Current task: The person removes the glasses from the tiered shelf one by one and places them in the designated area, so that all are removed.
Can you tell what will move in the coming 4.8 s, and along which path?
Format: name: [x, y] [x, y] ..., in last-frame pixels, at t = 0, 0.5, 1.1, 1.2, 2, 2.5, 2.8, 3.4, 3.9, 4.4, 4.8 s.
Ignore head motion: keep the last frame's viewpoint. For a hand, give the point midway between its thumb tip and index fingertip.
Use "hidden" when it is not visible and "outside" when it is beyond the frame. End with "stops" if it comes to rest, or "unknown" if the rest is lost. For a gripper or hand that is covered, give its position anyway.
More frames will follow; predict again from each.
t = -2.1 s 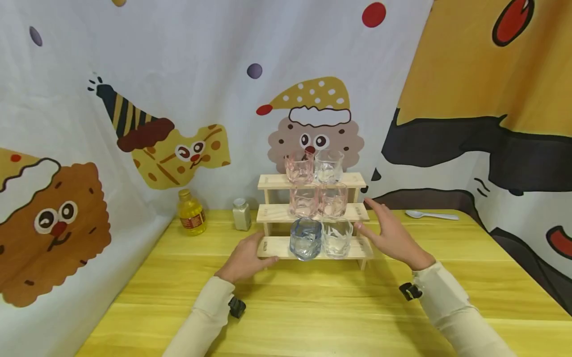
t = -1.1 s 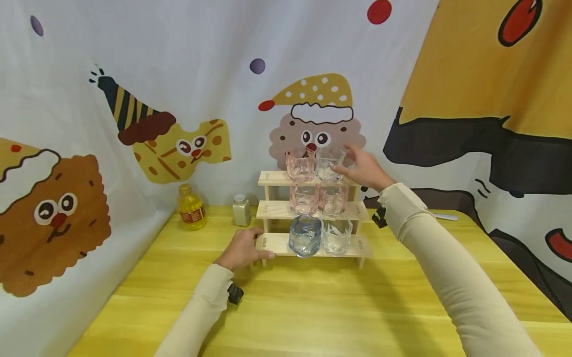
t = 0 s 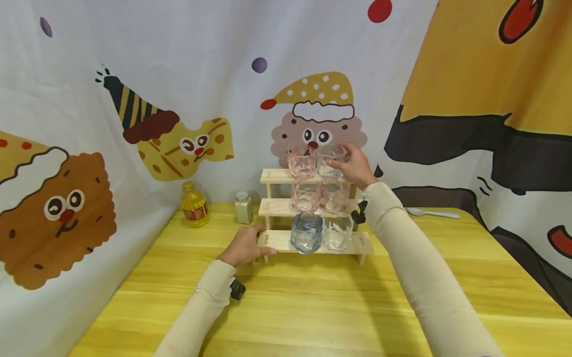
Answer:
clear glass: [332, 162] [342, 160] [377, 165] [383, 167] [385, 215] stops
right hand: [335, 152] [348, 149] [386, 153] [391, 157] [391, 206] [389, 215] [390, 214] [347, 171] [315, 151] [303, 150] [301, 153]

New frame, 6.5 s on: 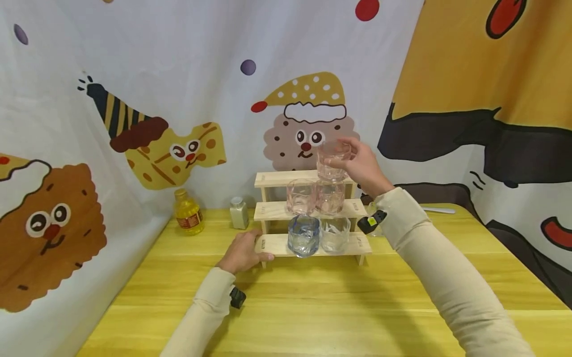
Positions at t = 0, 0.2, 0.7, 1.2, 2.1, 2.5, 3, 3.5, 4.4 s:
pink glass: [333, 161] [344, 167] [372, 184] [397, 205] [414, 219] [412, 224] stops
right hand: [333, 150] [344, 154] [374, 171] [399, 193] [415, 209] [414, 215] [412, 215] [411, 214] [385, 196]

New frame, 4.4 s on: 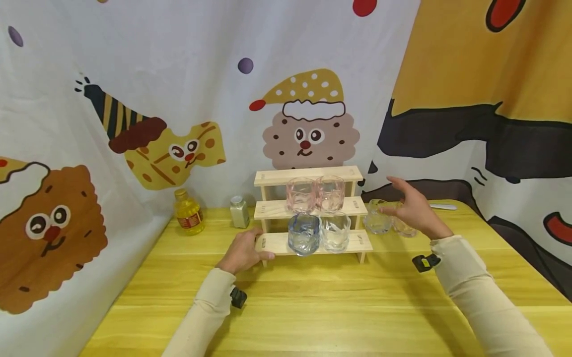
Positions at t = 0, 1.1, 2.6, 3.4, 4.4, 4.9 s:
pink glass: [330, 194] [330, 194] [355, 193] [395, 213] [392, 241] [389, 239]
right hand: [385, 193] [333, 186] [356, 182] [395, 203] [391, 231] [387, 231]

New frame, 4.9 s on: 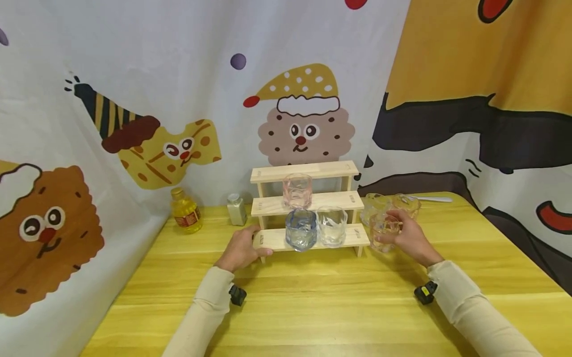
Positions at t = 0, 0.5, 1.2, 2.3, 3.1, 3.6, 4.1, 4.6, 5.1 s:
pink glass: [297, 190] [297, 190] [297, 190] [296, 191] [303, 186] [337, 186] [384, 194] [429, 195] [443, 205]
right hand: [383, 224] [381, 225] [380, 212] [300, 183] [304, 176] [339, 176] [389, 183] [437, 184] [454, 196]

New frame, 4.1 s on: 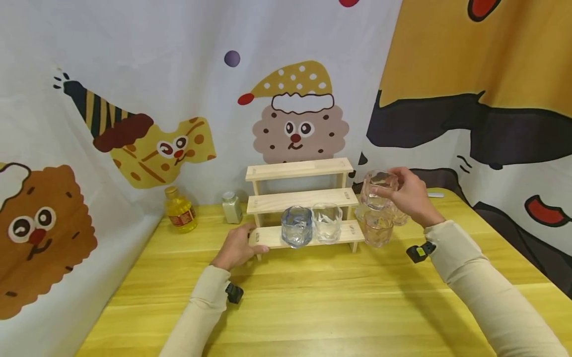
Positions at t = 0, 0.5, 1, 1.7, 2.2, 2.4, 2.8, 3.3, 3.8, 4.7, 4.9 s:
pink glass: [378, 190] [421, 191] [435, 200] [428, 210] [427, 206] stops
clear glass: [327, 223] [327, 223] [327, 223] [327, 223] [327, 223] [327, 223] [327, 223] [326, 222] [328, 223] [338, 223] [347, 222]
right hand: [383, 179] [429, 180] [446, 192] [439, 199] [406, 182] [377, 190] [333, 215] [323, 214] [324, 215] [336, 214] [344, 212]

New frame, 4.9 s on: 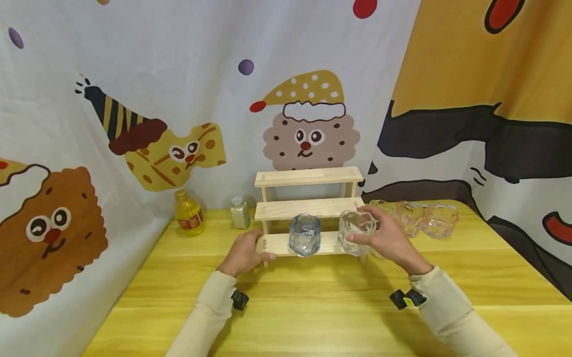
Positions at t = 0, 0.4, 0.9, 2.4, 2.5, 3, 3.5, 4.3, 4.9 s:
clear glass: [357, 233] [376, 229] [399, 227] [419, 241] stops
right hand: [354, 222] [373, 219] [397, 216] [419, 232] [420, 233] [391, 230] [343, 232] [304, 226] [310, 230]

